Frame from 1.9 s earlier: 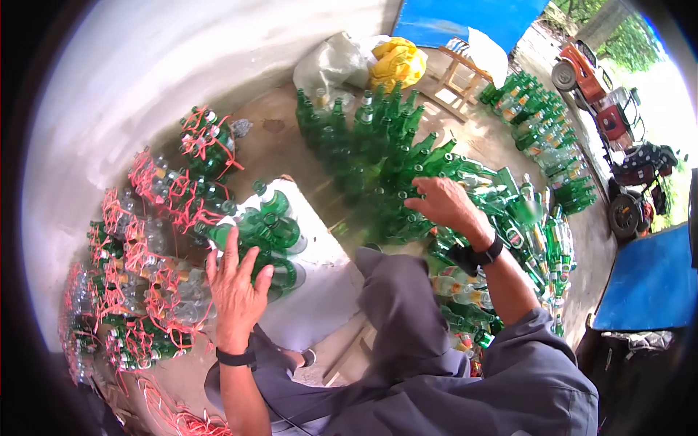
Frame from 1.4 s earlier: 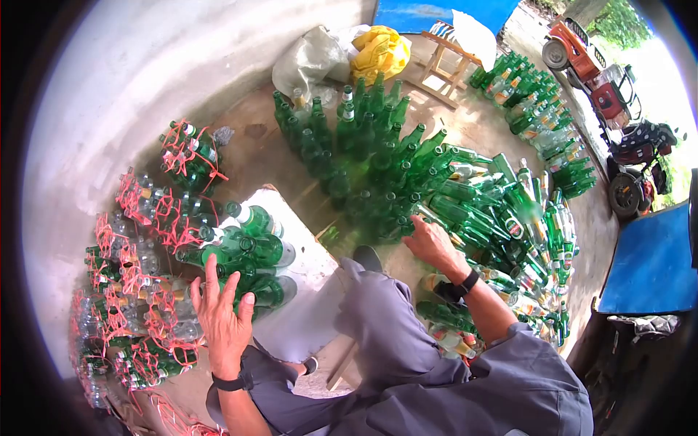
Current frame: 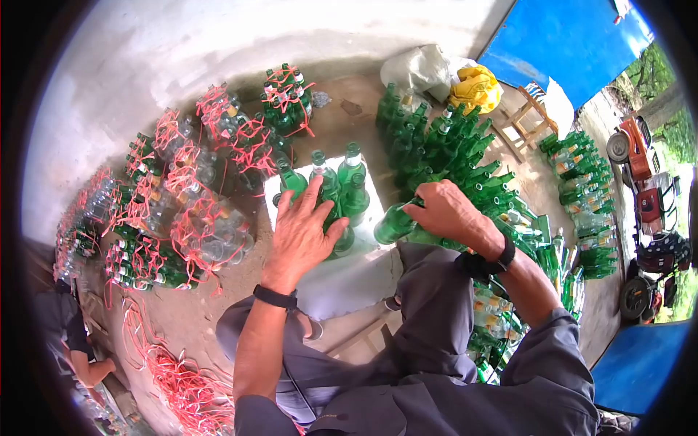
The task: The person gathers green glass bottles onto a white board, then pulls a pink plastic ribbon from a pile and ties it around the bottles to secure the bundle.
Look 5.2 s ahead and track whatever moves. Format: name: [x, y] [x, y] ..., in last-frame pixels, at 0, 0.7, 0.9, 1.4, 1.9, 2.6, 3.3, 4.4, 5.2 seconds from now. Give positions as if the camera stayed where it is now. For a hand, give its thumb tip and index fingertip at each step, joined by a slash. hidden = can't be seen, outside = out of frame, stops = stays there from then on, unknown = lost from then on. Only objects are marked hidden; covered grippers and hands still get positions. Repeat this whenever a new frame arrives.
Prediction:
green glass bottle: [397, 222] [373, 224] [374, 226] [375, 223] [381, 220] stops
left hand: [343, 222]/[329, 205] [343, 221]/[327, 204] [341, 223]/[324, 209] [344, 223]/[326, 208] [343, 224]/[325, 204] [306, 209]/[268, 183] [272, 225]/[232, 198] [315, 411]/[313, 412] [318, 387]/[316, 381]
right hand: [409, 209]/[427, 205] [372, 214]/[391, 218] [366, 216]/[387, 221] [364, 216]/[386, 221] [373, 242]/[378, 228] [368, 250]/[367, 232] [368, 271]/[374, 269] [362, 297]/[364, 287] [386, 306]/[380, 302]

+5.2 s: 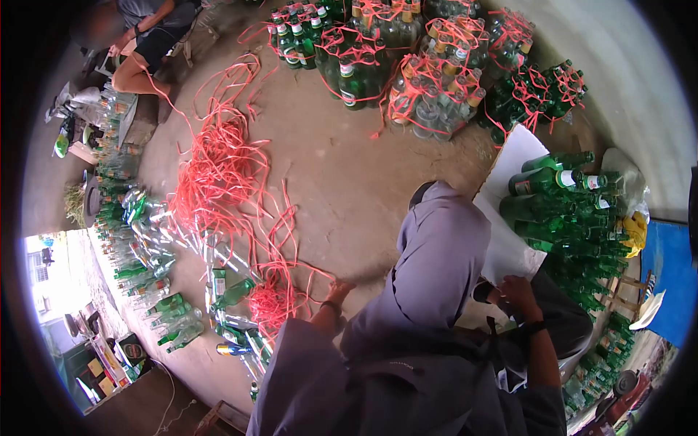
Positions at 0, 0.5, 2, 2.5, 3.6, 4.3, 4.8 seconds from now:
pink plastic ribbon: [278, 301] [278, 298] [284, 292] [354, 190] outside [422, 368] outside
left hand: [353, 289]/[356, 282] [354, 272]/[361, 277] [326, 194]/[322, 168] unknown
right hand: [501, 297]/[502, 290] [500, 292]/[501, 288] [498, 278]/[499, 273] [509, 265]/[508, 257] [648, 309]/[644, 288] [639, 264]/[637, 236] [613, 279]/[605, 263]

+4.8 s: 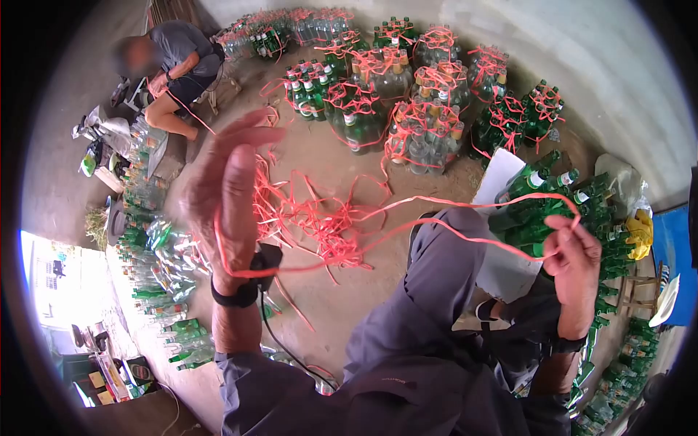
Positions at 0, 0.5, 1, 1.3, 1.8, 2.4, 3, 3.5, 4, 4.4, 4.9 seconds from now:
pink plastic ribbon: [365, 227] [371, 214] [376, 228] [385, 221] [364, 221] [421, 231] [423, 229] [419, 220] [416, 235] [412, 245] [354, 233]
left hand: [248, 144]/[267, 130] [457, 230]/[469, 214] [467, 262]/[475, 247] [452, 241]/[466, 222] [450, 236]/[468, 208] [410, 229]/[419, 213] [328, 227]/[326, 220] [308, 214]/[319, 216] [234, 228]/[245, 229] [223, 235]/[234, 235] [281, 197]/[294, 206]
right hand: [567, 228]/[554, 216] [428, 283]/[418, 270] [455, 296]/[447, 298] [461, 288]/[455, 273] [440, 293]/[431, 270] [464, 270]/[457, 278] [575, 234]/[567, 241] [593, 239]/[587, 242] [603, 242]/[597, 243] [598, 243]/[591, 245] [402, 332]/[404, 326]

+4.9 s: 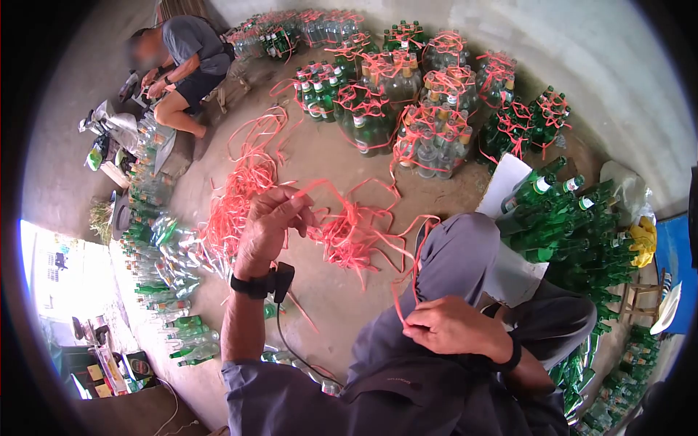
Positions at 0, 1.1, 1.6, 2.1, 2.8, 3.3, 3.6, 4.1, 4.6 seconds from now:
pink plastic ribbon: [365, 232] [416, 238] [421, 249] [415, 244] [392, 258] [379, 237] [354, 241] [369, 163] [415, 174]
left hand: [295, 195]/[307, 204] [387, 267]/[396, 253] [410, 255]/[418, 239] [357, 239]/[360, 235] [299, 244]/[298, 252] [238, 237]/[251, 237] [110, 201]/[132, 183] [136, 139]/[156, 119] [189, 124]/[205, 122]
right hand: [409, 332]/[412, 326] [491, 273]/[483, 251] [494, 276]/[475, 255] [511, 270]/[493, 254] [538, 248]/[528, 238] [531, 245]/[521, 244] [521, 249]/[510, 250] [559, 245]/[541, 248] [605, 246]/[597, 242]

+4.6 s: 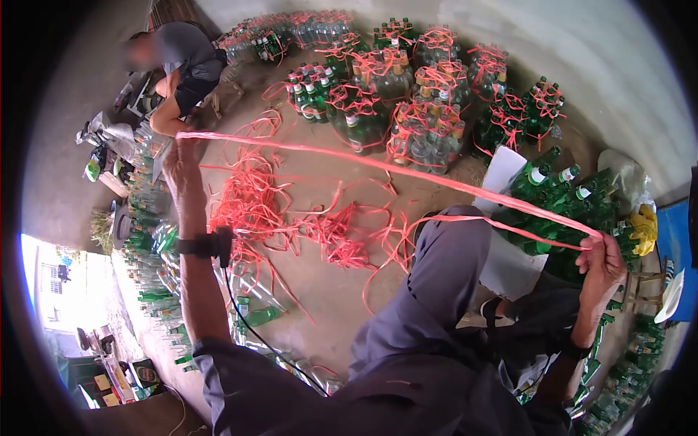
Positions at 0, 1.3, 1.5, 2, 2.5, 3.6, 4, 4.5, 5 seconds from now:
pink plastic ribbon: [398, 170] [385, 167] [377, 178] [411, 170] [401, 210] [396, 212] [388, 191] [381, 185] [382, 196]
left hand: [179, 133]/[196, 130] [236, 123]/[253, 147] [165, 140]/[180, 143] [272, 210]/[279, 209] [387, 230]/[394, 233] [386, 214]/[391, 214] [328, 186]/[329, 182] [202, 191]/[207, 194] [344, 214]/[349, 208]
right hand: [602, 236]/[594, 232] [489, 225]/[489, 223] [500, 214]/[494, 214] [499, 198]/[490, 202] [417, 221]/[421, 224] [417, 225]/[421, 223] [437, 199]/[442, 198] [457, 187]/[458, 186] [427, 170]/[416, 181]

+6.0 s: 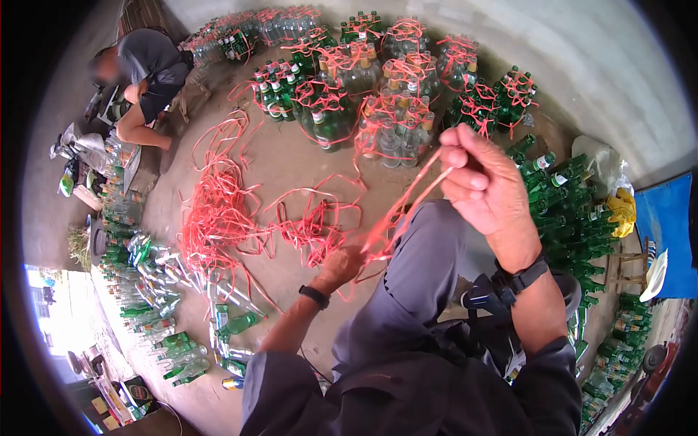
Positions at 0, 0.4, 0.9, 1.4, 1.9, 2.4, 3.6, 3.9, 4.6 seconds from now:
pink plastic ribbon: [390, 220] [362, 189] [316, 188] [400, 224] [356, 223] [350, 208] [383, 224] [379, 226] [376, 217]
left hand: [368, 257]/[365, 254] [287, 221]/[290, 222] [329, 213]/[338, 204] [390, 255]/[391, 254] [337, 239]/[338, 248] [335, 230]/[341, 238] [369, 244]/[362, 227] [360, 227]/[350, 199] [361, 246]/[369, 244]
right hand: [475, 129]/[449, 137] [480, 176]/[466, 184] [443, 154]/[424, 165] [484, 144]/[464, 150] [518, 146]/[501, 148] [444, 201]/[434, 206] [382, 247]/[393, 256] [379, 263]/[395, 266] [375, 257]/[390, 260]

